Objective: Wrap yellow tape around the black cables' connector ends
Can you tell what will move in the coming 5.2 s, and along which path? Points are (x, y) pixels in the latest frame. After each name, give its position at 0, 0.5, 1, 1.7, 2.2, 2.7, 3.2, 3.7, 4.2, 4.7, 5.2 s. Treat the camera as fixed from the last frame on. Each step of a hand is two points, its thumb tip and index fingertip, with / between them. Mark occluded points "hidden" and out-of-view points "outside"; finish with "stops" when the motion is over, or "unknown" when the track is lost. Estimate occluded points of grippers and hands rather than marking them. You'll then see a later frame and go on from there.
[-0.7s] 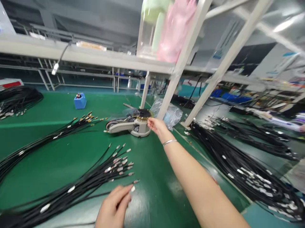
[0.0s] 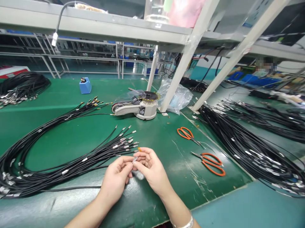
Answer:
orange-handled scissors: (210, 163) (210, 163) (210, 163) (210, 163) (210, 161) (193, 167) (130, 165) (122, 159) (122, 159) (124, 160) (177, 152)
black cable with connector: (71, 188) (72, 189) (83, 193) (84, 190) (71, 189) (65, 191) (60, 191) (53, 192) (53, 192) (51, 193) (61, 192)
piece of yellow tape: (140, 149) (148, 144) (181, 164) (217, 156) (210, 154) (203, 152) (135, 149) (131, 146) (131, 146) (131, 147) (148, 155)
left hand: (136, 162)/(135, 161) (136, 162)/(134, 161) (136, 163)/(132, 158) (136, 164)/(133, 158) (135, 162)/(134, 159) (135, 162)/(135, 161) (117, 146)/(114, 142) (112, 143)/(110, 139) (113, 143)/(110, 140) (113, 145)/(112, 140) (126, 152)/(126, 147)
right hand: (134, 161)/(139, 150) (144, 156)/(148, 145) (178, 177)/(181, 164) (213, 168)/(220, 156) (212, 164)/(212, 152) (197, 168)/(199, 152) (129, 165)/(135, 150) (121, 158)/(129, 147) (121, 158)/(129, 148) (123, 158)/(130, 148) (169, 151)/(179, 144)

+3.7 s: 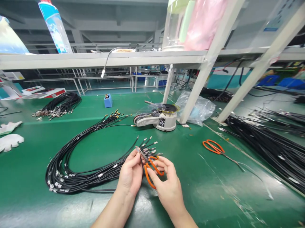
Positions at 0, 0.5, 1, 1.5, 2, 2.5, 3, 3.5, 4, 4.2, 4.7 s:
orange-handled scissors: (151, 169) (150, 170) (152, 170) (208, 168) (220, 173) stops
black cable with connector: (98, 191) (97, 192) (98, 192) (104, 193) (116, 195) (117, 192) (116, 190) (115, 190) (114, 192) (113, 192) (111, 193)
piece of yellow tape: (158, 156) (158, 157) (158, 158) (177, 167) (200, 179) (171, 182) (168, 178) (167, 177) (166, 175) (165, 177) (164, 174)
left hand: (141, 152)/(139, 149) (142, 153)/(139, 149) (143, 154)/(142, 150) (156, 162)/(154, 158) (169, 183)/(172, 179) (166, 182)/(171, 183) (163, 180)/(169, 185) (162, 180)/(170, 184) (162, 179)/(167, 177) (162, 177)/(165, 178) (161, 177)/(166, 178)
right hand: (150, 168)/(156, 158) (150, 169)/(156, 158) (152, 168)/(158, 159) (198, 166)/(208, 159) (203, 179)/(196, 179) (174, 183)/(170, 185) (169, 179)/(167, 184) (167, 177)/(166, 181) (167, 176)/(164, 180) (168, 176)/(164, 179) (176, 181)/(171, 175)

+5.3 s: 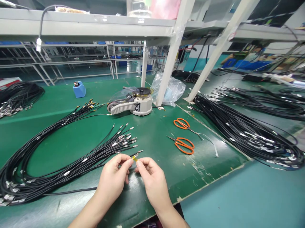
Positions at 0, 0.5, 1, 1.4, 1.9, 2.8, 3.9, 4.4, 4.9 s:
black cable with connector: (69, 191) (67, 191) (66, 191) (64, 191) (62, 192) (57, 198) (76, 198) hidden hidden
black cable with connector: hidden hidden hidden hidden hidden hidden hidden (144, 155) (139, 152)
piece of yellow tape: (135, 159) (133, 156) (133, 156) (132, 156) (131, 155) (129, 175) (151, 197) hidden hidden
left hand: (132, 159)/(132, 164) (134, 157)/(131, 165) (133, 156)/(131, 164) (133, 157)/(130, 165) (132, 155)/(129, 164) (133, 171)/(129, 180) (143, 168)/(147, 170) (142, 153)/(142, 158) (138, 153)/(140, 153)
right hand: (137, 160)/(136, 164) (135, 158)/(134, 162) (134, 158)/(133, 163) (134, 157)/(133, 162) (132, 157)/(133, 162) (131, 169)/(131, 170) (152, 195)/(153, 202) (154, 99)/(152, 101) (146, 92)/(146, 94)

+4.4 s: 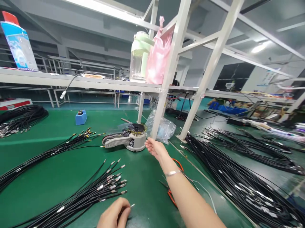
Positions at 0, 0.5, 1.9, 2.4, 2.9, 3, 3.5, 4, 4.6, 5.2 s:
black cable with connector: (131, 206) (126, 202) (83, 212) (84, 211) (69, 223) (72, 221) (70, 221) outside outside outside
piece of yellow tape: hidden (139, 136) (126, 212) (126, 209) (127, 211) (127, 212) (126, 208) (125, 210) (125, 210) (121, 225)
left hand: (128, 204)/(128, 212) (123, 204)/(126, 204) (120, 219)/(129, 218) (119, 217)/(130, 211) (119, 209)/(126, 207) (119, 210)/(125, 207) (119, 212)/(124, 208) (121, 210)/(122, 220) (124, 209)/(120, 219) (122, 226)/outside
right hand: (147, 137)/(145, 139) (140, 130)/(140, 130) (126, 212)/(124, 219) (125, 210)/(122, 217) (129, 211)/(124, 211) (130, 216)/(127, 209) (125, 212)/(124, 217) (126, 213)/(124, 219) (126, 212)/(124, 219) (124, 221)/outside

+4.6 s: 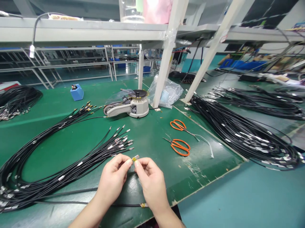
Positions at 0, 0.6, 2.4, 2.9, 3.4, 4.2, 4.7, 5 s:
black cable with connector: (74, 191) (53, 200) hidden (65, 195) stops
piece of yellow tape: (134, 160) (132, 169) hidden (143, 199) stops
piece of yellow tape: hidden hidden hidden (137, 154) (131, 162) (130, 159) (129, 159) (128, 157)
left hand: (134, 159)/(131, 166) (133, 169)/(130, 179) unknown
right hand: (136, 161)/(135, 165) (135, 167)/(134, 173) unknown

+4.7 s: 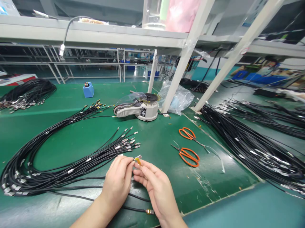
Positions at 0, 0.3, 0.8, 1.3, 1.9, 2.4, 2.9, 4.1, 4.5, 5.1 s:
black cable with connector: (87, 178) (87, 178) (84, 186) (82, 190) (78, 189) (71, 191) (91, 180) hidden hidden (81, 186)
black cable with connector: hidden hidden hidden hidden hidden hidden hidden (97, 169) (94, 170) (90, 171)
piece of yellow tape: (138, 161) (138, 160) (136, 161) (137, 163) (137, 165) (137, 185) (147, 177) hidden hidden hidden
piece of yellow tape: hidden hidden hidden hidden hidden hidden hidden hidden (146, 104) (134, 164)
left hand: (131, 163)/(136, 162) (131, 163)/(135, 162) (133, 162)/(134, 167) (137, 162)/(134, 169) (137, 164)/(134, 174) (137, 185)/(133, 195) (139, 177)/(145, 176) (130, 155)/(132, 155) unknown
right hand: (141, 164)/(137, 160) (140, 163)/(140, 163) (138, 164)/(137, 168) (139, 164)/(137, 169) (138, 165)/(138, 170) (136, 185)/(137, 186) (152, 178)/(152, 178) (159, 107)/(156, 110) (148, 99)/(147, 100) (134, 167)/(133, 171)

